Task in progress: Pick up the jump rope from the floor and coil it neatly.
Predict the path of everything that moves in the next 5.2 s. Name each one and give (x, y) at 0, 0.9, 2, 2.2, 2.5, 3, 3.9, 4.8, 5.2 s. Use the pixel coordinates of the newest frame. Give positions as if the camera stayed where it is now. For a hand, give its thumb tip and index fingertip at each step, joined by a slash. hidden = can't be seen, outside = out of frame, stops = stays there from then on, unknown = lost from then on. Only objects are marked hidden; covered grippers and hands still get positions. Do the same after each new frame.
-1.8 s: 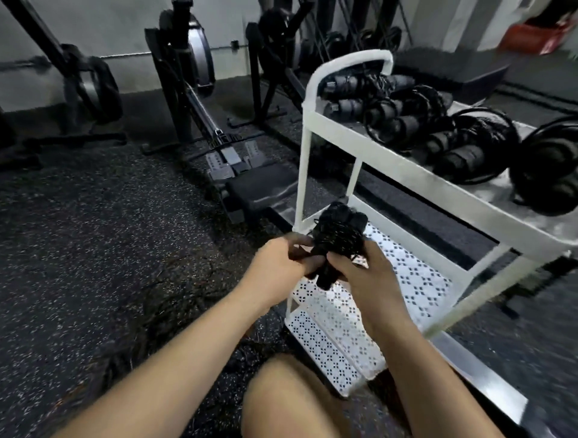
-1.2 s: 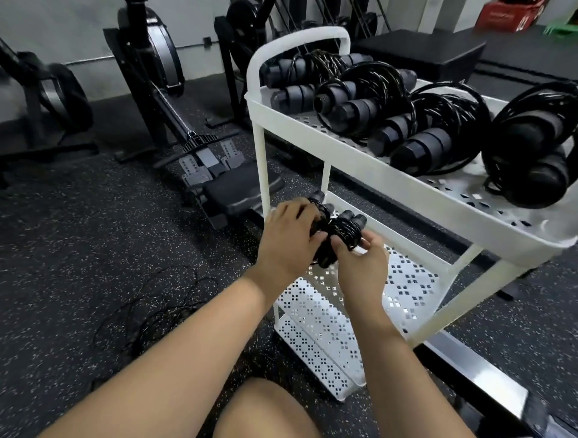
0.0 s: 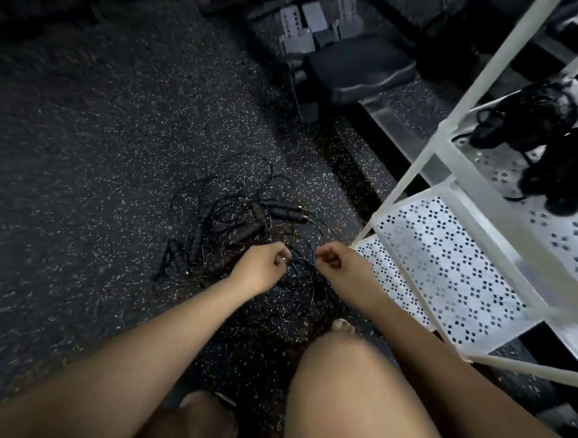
black jump rope with foam handles: (300, 284) (288, 280) (269, 196) (264, 176) (220, 155) hidden hidden outside hidden
left hand: (279, 259)/(289, 259) (274, 280)/(282, 268) (246, 238)/(252, 238) (225, 225)/(232, 228) (151, 283)/(158, 294) outside outside outside unknown
right hand: (317, 263)/(316, 258) (290, 289)/(296, 276) (272, 190)/(273, 204) (279, 167)/(268, 180) unknown

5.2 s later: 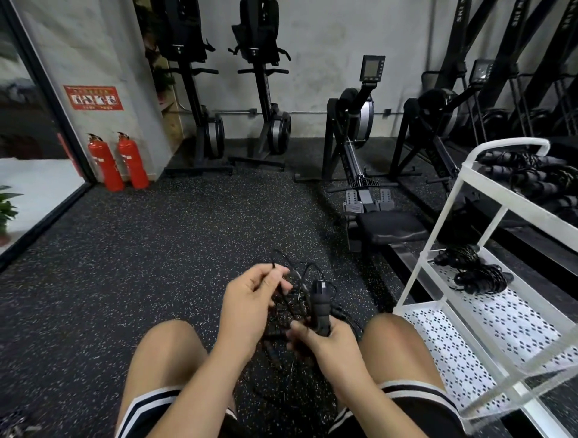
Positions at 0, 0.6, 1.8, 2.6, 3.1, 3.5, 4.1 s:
black jump rope with foam handles: (321, 314) (350, 255) (351, 290) (326, 282) (358, 232) (343, 299) (331, 344)
left hand: (276, 271)/(287, 271) (321, 324)/(330, 318) (299, 276)/(312, 289) (290, 251)/(309, 263) (315, 328)/(326, 339) (308, 307)/(319, 324) (289, 281)/(302, 291)
right hand: (295, 326)/(298, 331) (321, 253)/(321, 256) (327, 302)/(330, 281) (302, 293)/(300, 288) (331, 228)/(332, 225) (315, 318)/(308, 297) (304, 371)/(305, 362)

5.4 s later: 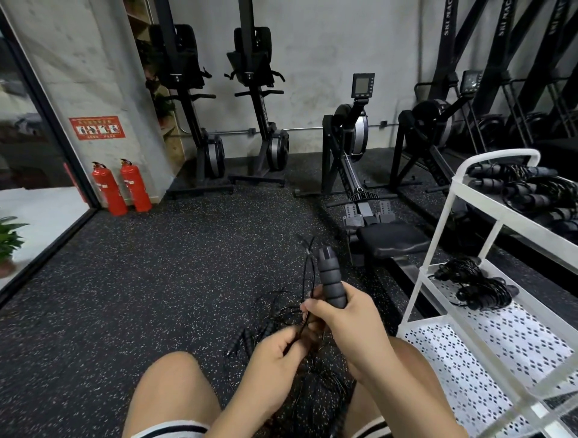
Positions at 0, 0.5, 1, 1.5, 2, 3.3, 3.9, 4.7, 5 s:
black jump rope with foam handles: (332, 287) (350, 260) (365, 238) (332, 253) (376, 228) (322, 302) (373, 249) (349, 260) (359, 253)
left hand: (309, 338)/(322, 336) (286, 325)/(296, 330) (246, 341)/(256, 336) (305, 303)/(317, 309) (303, 341)/(315, 353) (304, 318)/(305, 337) (288, 338)/(298, 355) (281, 328)/(297, 337) (279, 330)/(294, 342)
right hand: (307, 306)/(315, 300) (323, 274)/(328, 273) (334, 247)/(340, 245) (306, 261)/(314, 260) (347, 235)/(357, 230) (296, 306)/(303, 312) (347, 244)/(349, 246) (323, 262)/(326, 263) (335, 247)/(336, 252)

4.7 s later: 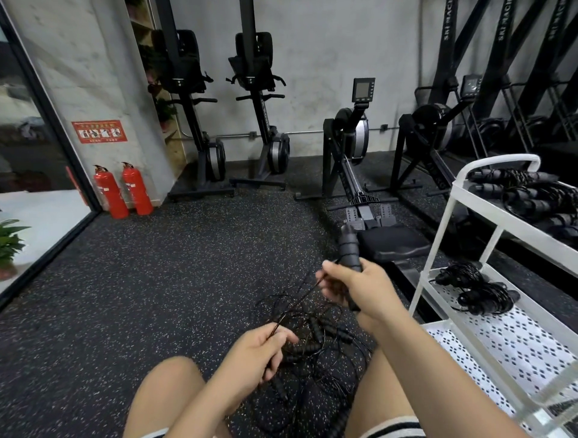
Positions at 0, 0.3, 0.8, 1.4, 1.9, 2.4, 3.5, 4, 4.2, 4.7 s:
black jump rope with foam handles: (350, 266) (360, 259) (319, 331) (314, 318) (350, 250) (336, 313) (355, 245) (343, 306) (340, 332) (334, 311)
left hand: (281, 334)/(297, 342) (280, 336)/(295, 348) (282, 277)/(297, 288) (273, 282)/(288, 312) (326, 347)/(328, 356) (304, 288)/(317, 300) (331, 361)/(340, 374) (319, 307)/(329, 320) (309, 284)/(320, 296) (293, 286)/(307, 304)
right hand: (324, 267)/(327, 268) (336, 253)/(337, 257) (297, 346)/(294, 333) (289, 339)/(294, 328) (322, 252)/(327, 245) (309, 314)/(306, 317) (328, 245)/(334, 237) (322, 310)/(322, 305) (321, 342)/(320, 330) (313, 329)/(314, 313)

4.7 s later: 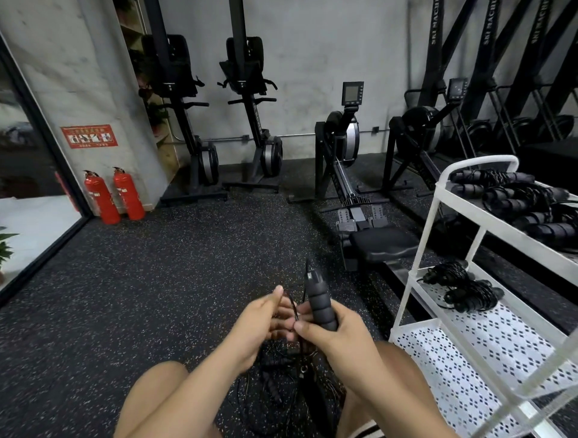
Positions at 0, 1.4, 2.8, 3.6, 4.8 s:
black jump rope with foam handles: (321, 312) (312, 336) (313, 331) (310, 325) (315, 333)
left hand: (281, 287)/(296, 305) (312, 346)/(313, 338) (308, 351)/(316, 341) (276, 272)/(285, 291) (302, 358)/(283, 382)
right hand: (300, 330)/(301, 314) (315, 336)/(314, 335) (302, 332)/(312, 308) (325, 372)/(308, 331) (333, 369)/(318, 319)

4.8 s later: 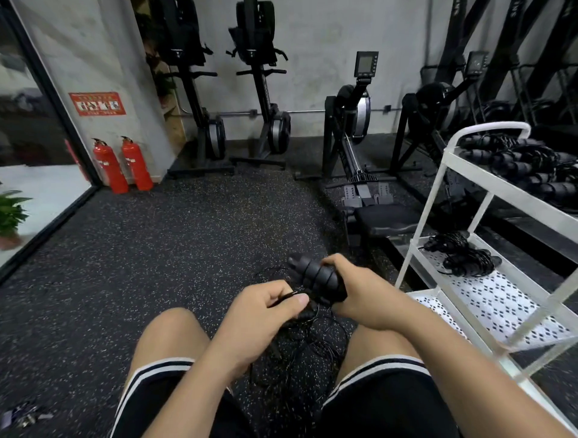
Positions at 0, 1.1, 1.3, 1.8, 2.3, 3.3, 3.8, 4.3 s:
black jump rope with foam handles: (318, 278) (341, 278) (318, 339) (313, 326) (345, 297) (347, 268) (321, 379) (338, 274)
left hand: (306, 296)/(288, 315) (313, 327)/(310, 343) (303, 322)/(298, 334) (279, 318)/(288, 340) (306, 320)/(305, 343) (315, 327)/(314, 346) (304, 322)/(288, 335) (297, 306)/(311, 329)
right hand: (333, 312)/(322, 269) (343, 314)/(356, 283) (343, 372)/(334, 340) (332, 383)/(323, 341) (355, 333)/(357, 301) (347, 307)/(355, 283) (357, 418)/(341, 379) (339, 328)/(342, 291)

